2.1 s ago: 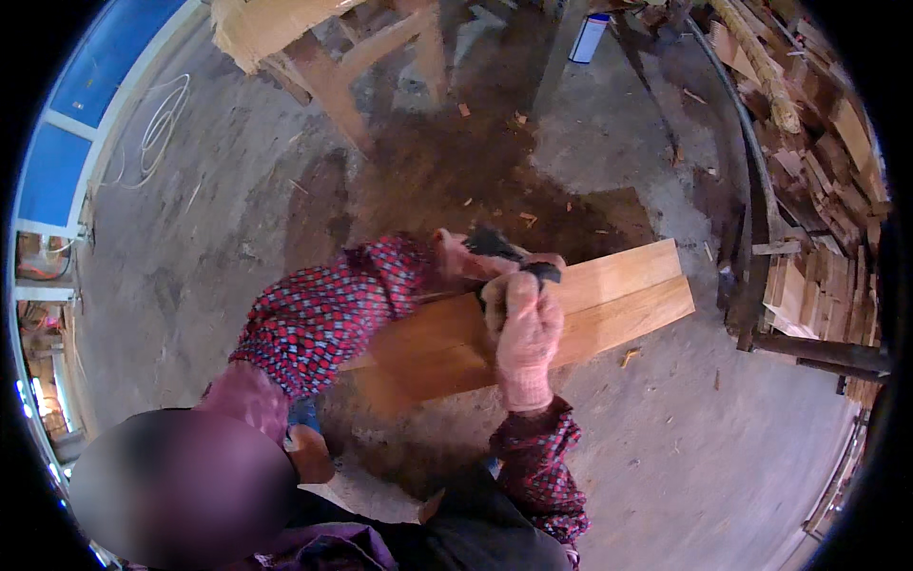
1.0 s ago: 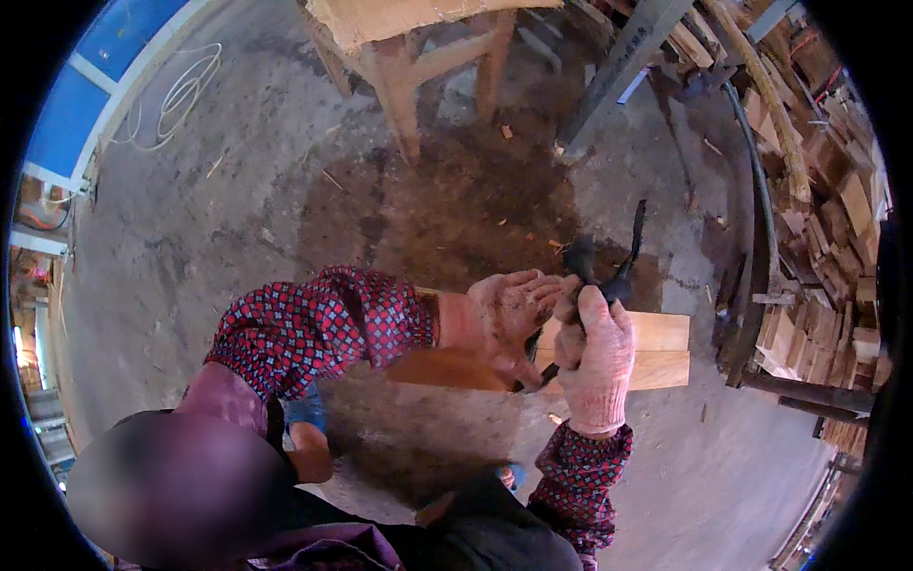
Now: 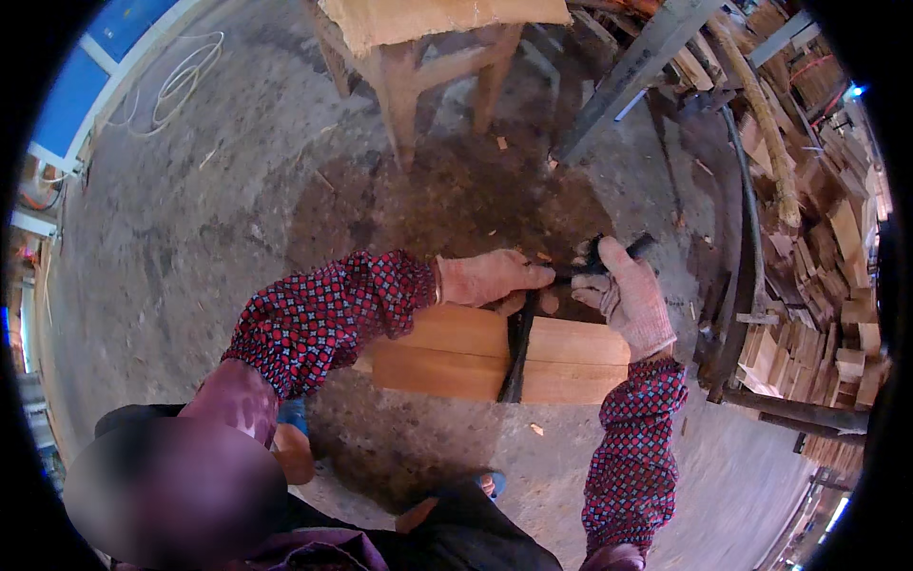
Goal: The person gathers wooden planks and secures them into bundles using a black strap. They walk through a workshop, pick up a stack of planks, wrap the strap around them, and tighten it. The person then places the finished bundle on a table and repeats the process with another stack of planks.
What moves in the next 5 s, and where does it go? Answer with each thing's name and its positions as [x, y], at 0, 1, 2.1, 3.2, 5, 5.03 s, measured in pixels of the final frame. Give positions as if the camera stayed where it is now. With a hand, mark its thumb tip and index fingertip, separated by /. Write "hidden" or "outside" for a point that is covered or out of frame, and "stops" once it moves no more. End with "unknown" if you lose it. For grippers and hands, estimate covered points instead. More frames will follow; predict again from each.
black strap: [525, 314] [524, 329] [515, 330] [518, 342] [520, 322] [511, 330]
left hand: [552, 279]/[547, 304] [537, 291]/[558, 269] [499, 280]/[497, 280] [524, 312]/[530, 315] [524, 288]/[527, 280] [527, 292]/[529, 281]
right hand: [610, 239]/[594, 244] [542, 302]/[531, 302] [576, 344]/[563, 338] [567, 281]/[546, 289] [535, 312]/[547, 293] [532, 310]/[545, 291]

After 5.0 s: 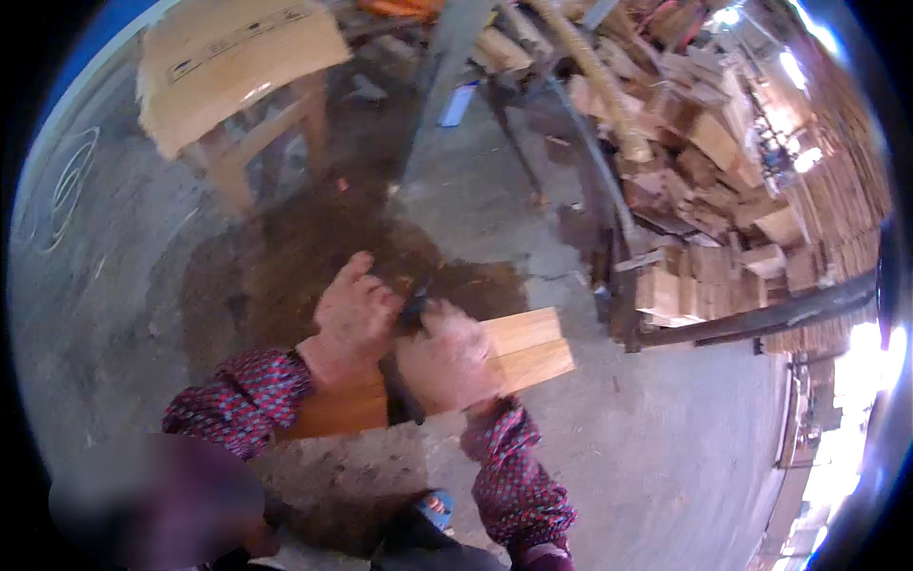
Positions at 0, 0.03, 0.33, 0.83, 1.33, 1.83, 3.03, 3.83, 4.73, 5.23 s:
bundle of short wooden planks with black strap: [407, 378] [407, 378] [407, 378] [407, 378] [405, 362] [396, 314] [408, 360] [437, 338] [450, 319] [426, 334]
black strap: [401, 350] [394, 359] [397, 355] [399, 361] [395, 386] [390, 313] [402, 358] [426, 342] [435, 328] [418, 347]
left hand: [394, 318]/[394, 310] [396, 320]/[394, 311] [399, 322]/[395, 305] [367, 358]/[368, 330] [369, 412]/[403, 350] [366, 287]/[373, 281] [375, 369]/[381, 339] [389, 408]/[380, 344] [363, 412]/[316, 343] unknown
right hand: [412, 336]/[420, 316] [410, 335]/[418, 314] [417, 334]/[425, 313] [435, 324]/[437, 315] [452, 401]/[440, 391] [427, 347]/[406, 346] [429, 380]/[428, 379] [425, 381]/[453, 368] [391, 435]/[415, 427] unknown

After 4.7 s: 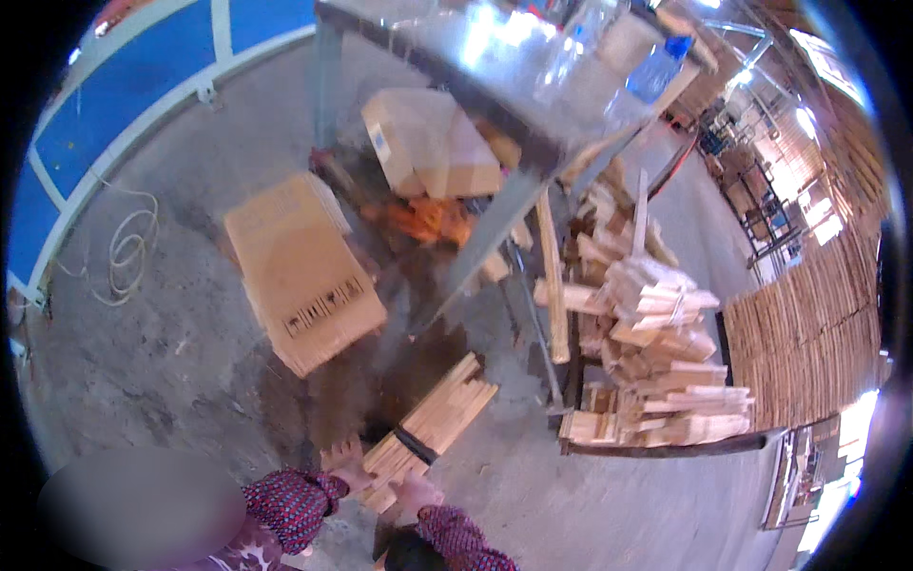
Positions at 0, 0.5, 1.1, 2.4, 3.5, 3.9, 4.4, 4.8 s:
left hand: [376, 475]/[350, 436] [212, 541]/[198, 513] [203, 565]/[197, 536] unknown
right hand: [390, 488]/[404, 484] outside outside/[408, 570] [88, 282]/[97, 286] unknown

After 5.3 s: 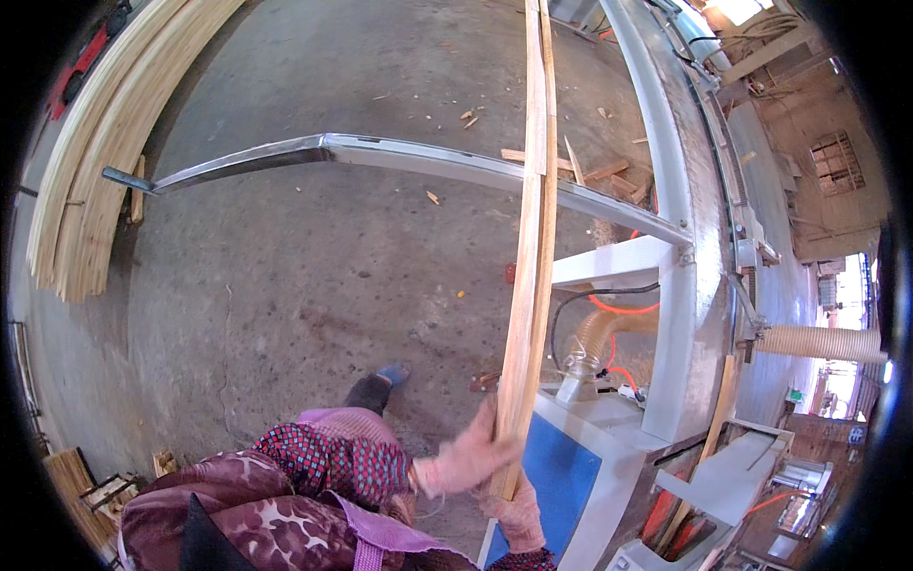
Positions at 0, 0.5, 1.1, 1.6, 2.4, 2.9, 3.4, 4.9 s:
long thin wooden plank: [532, 200] [538, 168] [541, 137] [540, 138] [560, 168] [500, 112] [504, 103] hidden
long thin wooden plank: [548, 203] [553, 172] [556, 141] [554, 143] [559, 171] [504, 117] [507, 109] hidden
left hand: [523, 450]/[514, 407] [535, 389]/[523, 361] [539, 386]/[530, 359] [532, 385]/[530, 365] [429, 312]/[483, 311] [384, 311]/[403, 318] [386, 418]/[386, 408] [448, 555]/[440, 553]
right hand: [484, 500]/[496, 456] [490, 482]/[494, 463] [482, 479]/[506, 456] [483, 484]/[507, 453] [407, 469]/[475, 449] [582, 559]/[581, 555] [629, 541]/[626, 539] [437, 561]/[439, 557]

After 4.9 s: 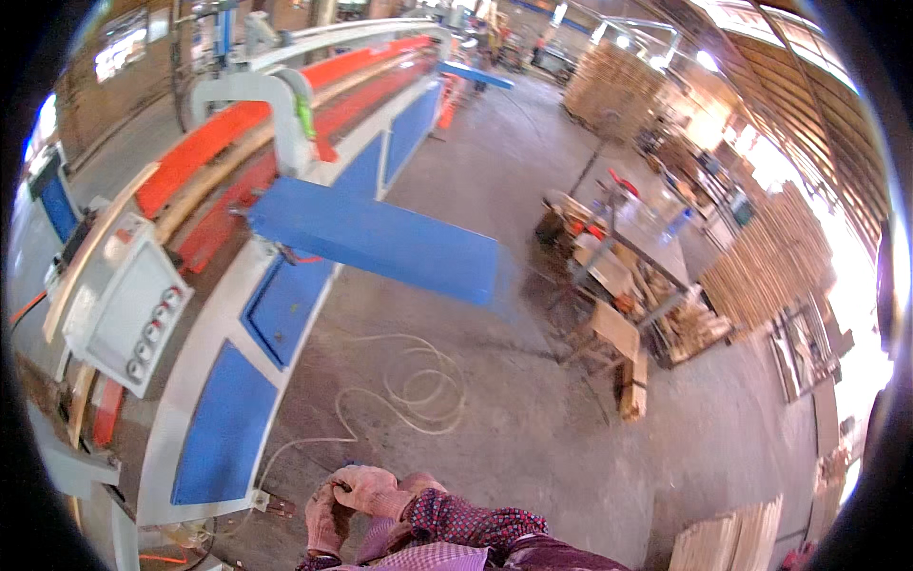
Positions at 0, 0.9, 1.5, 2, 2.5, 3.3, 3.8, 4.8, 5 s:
left hand: [326, 485]/[335, 479] [562, 470]/[563, 469] [634, 437]/[625, 443] [650, 420]/[643, 424] [639, 442]/[629, 443] [684, 384]/[680, 390] [667, 414]/[664, 420] [692, 353]/[684, 353] [688, 324]/[680, 317]
right hand: [337, 493]/[336, 482] [581, 473]/[574, 468] [642, 473]/[638, 475] [628, 525]/[625, 526] [687, 492]/[683, 496] [703, 445]/[701, 448] [713, 404]/[709, 405] [714, 371]/[711, 373] [707, 346]/[703, 346]

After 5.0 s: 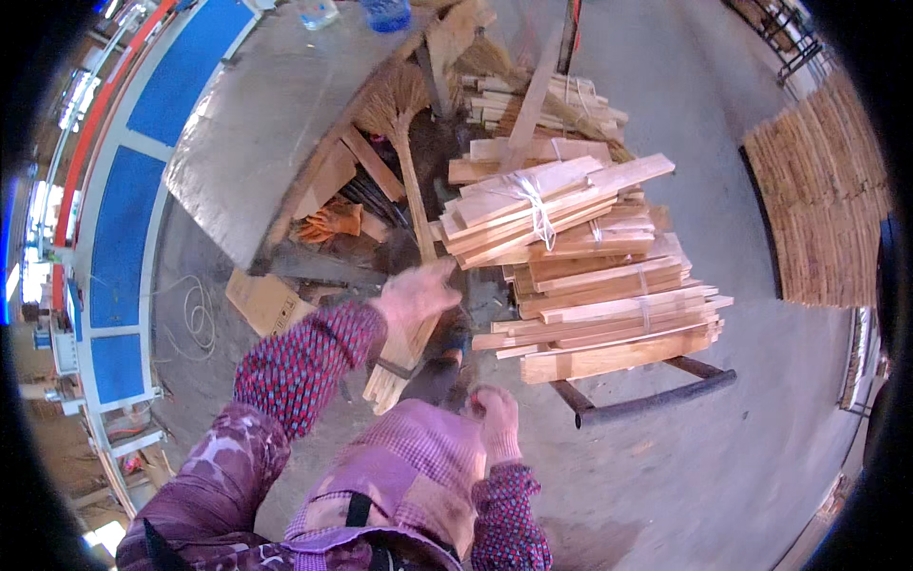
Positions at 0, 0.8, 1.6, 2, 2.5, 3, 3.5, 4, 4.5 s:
bundle of wooden planks with white string: [536, 208] [525, 201] [520, 199] [529, 215] [528, 233] [430, 315] [401, 441] [437, 414] [452, 369]
small red-tipped tool: hidden [485, 297] [514, 268] [512, 287] hidden hidden hidden hidden [462, 397]
left hand: [453, 299]/[449, 265] [496, 245]/[470, 201] [497, 218]/[494, 189] [492, 222]/[503, 231] [502, 224]/[515, 224] [409, 349]/[411, 332] [382, 465]/[390, 440] [418, 426]/[424, 409] [405, 360]/[396, 344]
right hand: [484, 394]/[474, 387] [489, 283]/[483, 274] [518, 257]/[513, 247] [520, 270]/[527, 256] [549, 261]/[537, 257] [455, 363]/[451, 357] [414, 477]/[413, 471] [449, 434]/[444, 432] [463, 385]/[459, 386]

